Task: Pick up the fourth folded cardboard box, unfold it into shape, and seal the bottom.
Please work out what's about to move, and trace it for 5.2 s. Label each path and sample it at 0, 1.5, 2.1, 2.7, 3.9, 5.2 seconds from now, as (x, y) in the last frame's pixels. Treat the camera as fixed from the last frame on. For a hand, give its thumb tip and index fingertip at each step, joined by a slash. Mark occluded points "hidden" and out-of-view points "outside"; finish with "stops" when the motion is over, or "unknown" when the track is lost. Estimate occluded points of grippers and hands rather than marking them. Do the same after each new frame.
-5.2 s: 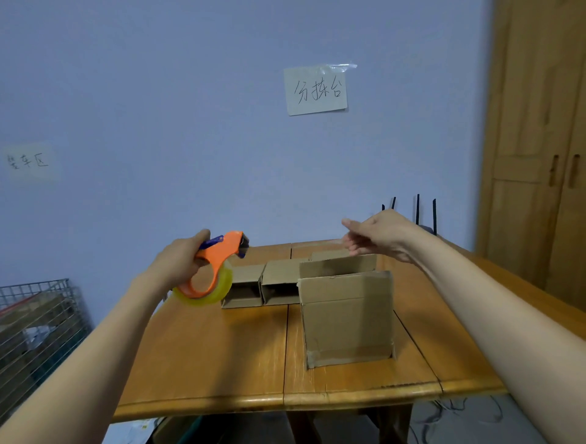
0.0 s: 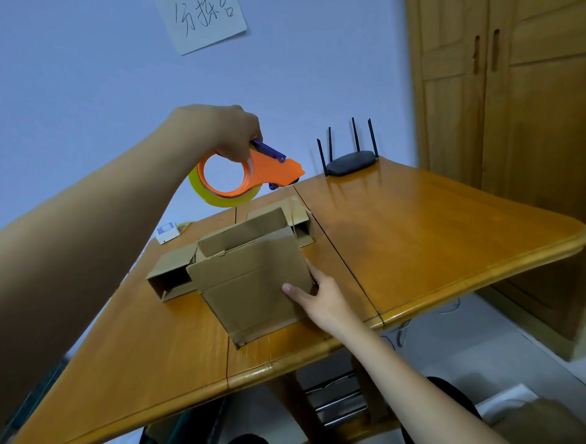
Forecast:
orange tape dispenser with tape roll: (240, 174) (243, 176) (242, 179) (238, 181) (203, 230) (203, 256)
large cardboard box: (253, 279) (251, 283) (254, 284) (257, 288) (255, 292) (257, 293)
left hand: (236, 146)/(249, 154) (234, 148)/(250, 156) (233, 152)/(245, 158) (229, 153)/(241, 160) (184, 204)/(212, 195) (188, 228)/(214, 206)
right hand: (279, 283)/(301, 257) (231, 261)/(248, 236) (224, 254)/(238, 223) (250, 247)/(250, 242) (251, 274)/(266, 253) (246, 276)/(270, 259)

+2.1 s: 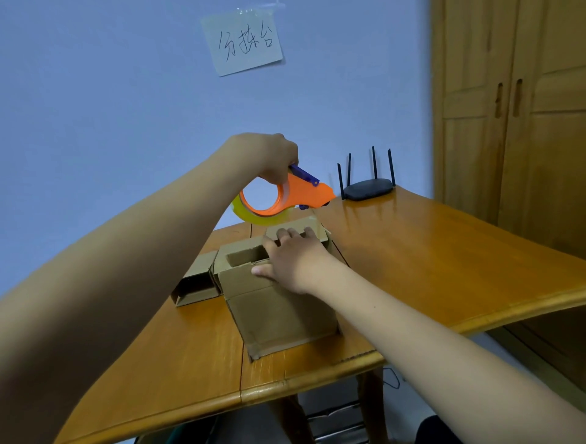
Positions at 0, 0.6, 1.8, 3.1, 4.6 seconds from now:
orange tape dispenser with tape roll: (277, 195) (273, 197) (235, 239) (233, 265) (225, 263)
left hand: (272, 170)/(281, 176) (268, 171)/(278, 178) (221, 214)/(246, 208) (222, 237)/(247, 218) (216, 237)/(239, 219)
right hand: (253, 265)/(267, 237) (278, 261)/(277, 256) (276, 287)/(291, 268) (272, 289)/(293, 274) (265, 289)/(278, 257)

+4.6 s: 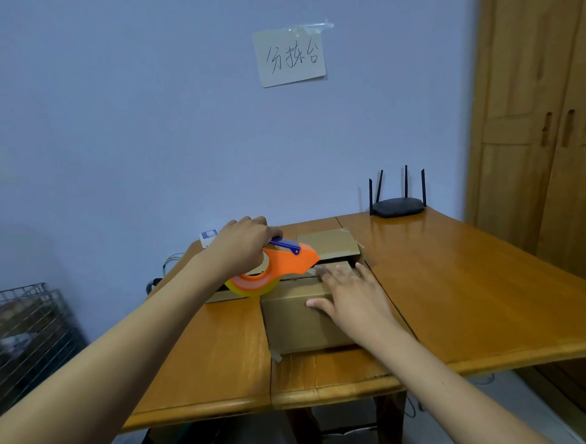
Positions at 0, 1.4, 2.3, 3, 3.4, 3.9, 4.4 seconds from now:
orange tape dispenser with tape roll: (267, 265) (264, 265) (236, 259) (238, 282) (248, 283) stops
large cardboard box: (311, 311) (314, 308) (316, 312) (320, 317) (326, 316) stops
left hand: (262, 239)/(284, 224) (254, 238)/(282, 222) (219, 234)/(249, 219) (221, 269)/(248, 248) (239, 267)/(257, 244) (243, 268)/(259, 241) (244, 270)/(261, 244)
right hand: (305, 295)/(316, 265) (314, 312)/(315, 263) (316, 310)/(312, 245) (320, 315)/(304, 254) (327, 316)/(311, 265) (322, 317)/(324, 260) (326, 318)/(335, 262)

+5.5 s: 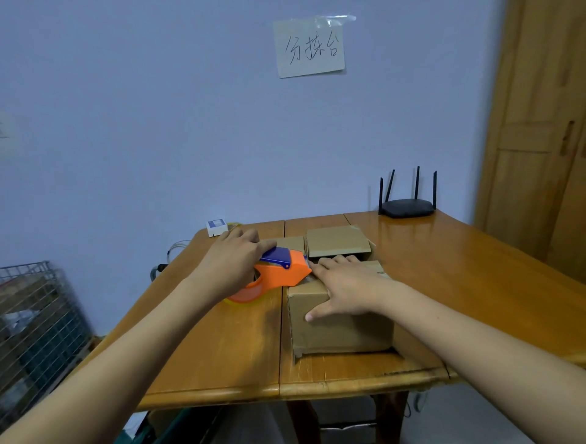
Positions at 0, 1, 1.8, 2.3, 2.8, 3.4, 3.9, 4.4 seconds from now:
orange tape dispenser with tape roll: (264, 275) (242, 284) (248, 296) (250, 296) (247, 296) (230, 301) (257, 311) (251, 321)
large cardboard box: (341, 310) (344, 316) (353, 311) (352, 312) (353, 312) (369, 307) (353, 304) (353, 279)
left hand: (258, 254)/(279, 231) (217, 272)/(249, 252) (227, 280)/(256, 258) (232, 280)/(258, 257) (230, 286)/(252, 256) (220, 297)/(234, 266) (250, 289)/(273, 269) (245, 293)/(267, 288)
right hand: (306, 316)/(309, 265) (304, 307)/(293, 249) (312, 306)/(294, 263) (311, 305)/(294, 263) (314, 305)/(297, 263) (328, 296)/(311, 255) (315, 292)/(299, 250) (319, 286)/(297, 244)

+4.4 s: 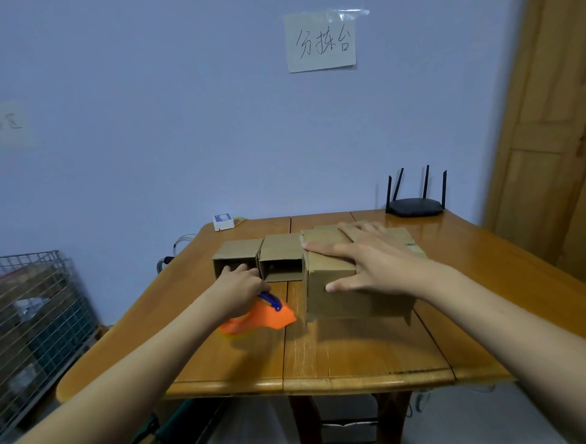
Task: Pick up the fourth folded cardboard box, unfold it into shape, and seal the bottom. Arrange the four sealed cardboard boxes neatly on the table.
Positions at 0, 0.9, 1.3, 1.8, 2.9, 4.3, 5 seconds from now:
orange tape dispenser with tape roll: (256, 315) (244, 322) (242, 318) stops
large cardboard box: (361, 276) (359, 291) (354, 291) (349, 295) (395, 288) (421, 259) (397, 244)
left hand: (251, 288)/(273, 283) (239, 307)/(241, 284) (299, 254)/(313, 249) (334, 279)/(318, 255) (356, 259)/(343, 267) (424, 253)/(407, 238) (397, 233)/(385, 223)
right hand: (326, 282)/(305, 240) (327, 282)/(314, 240) (317, 274)/(307, 234) (324, 260)/(320, 217) (418, 258)/(415, 271) (433, 247)/(437, 238) (407, 231)/(414, 225)

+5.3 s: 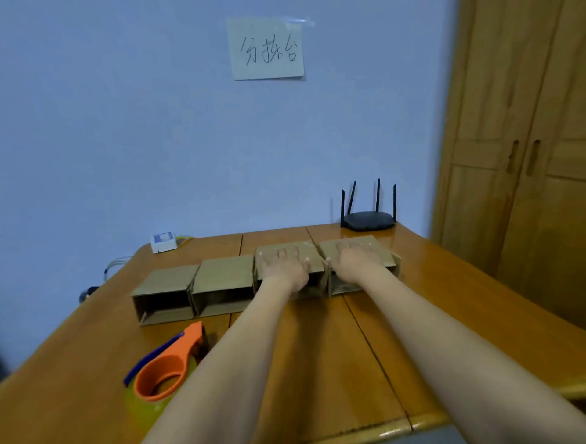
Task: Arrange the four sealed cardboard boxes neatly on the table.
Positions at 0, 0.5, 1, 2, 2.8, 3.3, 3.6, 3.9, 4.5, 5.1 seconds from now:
small cardboard box: (167, 294) (167, 294) (168, 293) (151, 247) (253, 351) stops
small cardboard box: (223, 285) (223, 285) (223, 285) (223, 285) (223, 285) (223, 285) (223, 285) (223, 285) (217, 279) (241, 225)
left hand: (305, 258)/(293, 244) (172, 273)/(159, 270) (144, 297)/(135, 287) (117, 231)/(115, 204) (220, 313)/(225, 314) (212, 324)/(217, 329) (203, 287)/(195, 290) (193, 291)/(189, 279) (185, 279)/(193, 281) (212, 211)/(211, 214)
right hand: (327, 256)/(337, 246) (206, 275)/(225, 265) (179, 293)/(189, 276) (185, 242)/(177, 246) (269, 337)/(272, 335) (262, 342)/(268, 341) (248, 281)/(262, 284) (236, 265)/(240, 267) (227, 279)/(226, 274) (262, 213)/(259, 214)

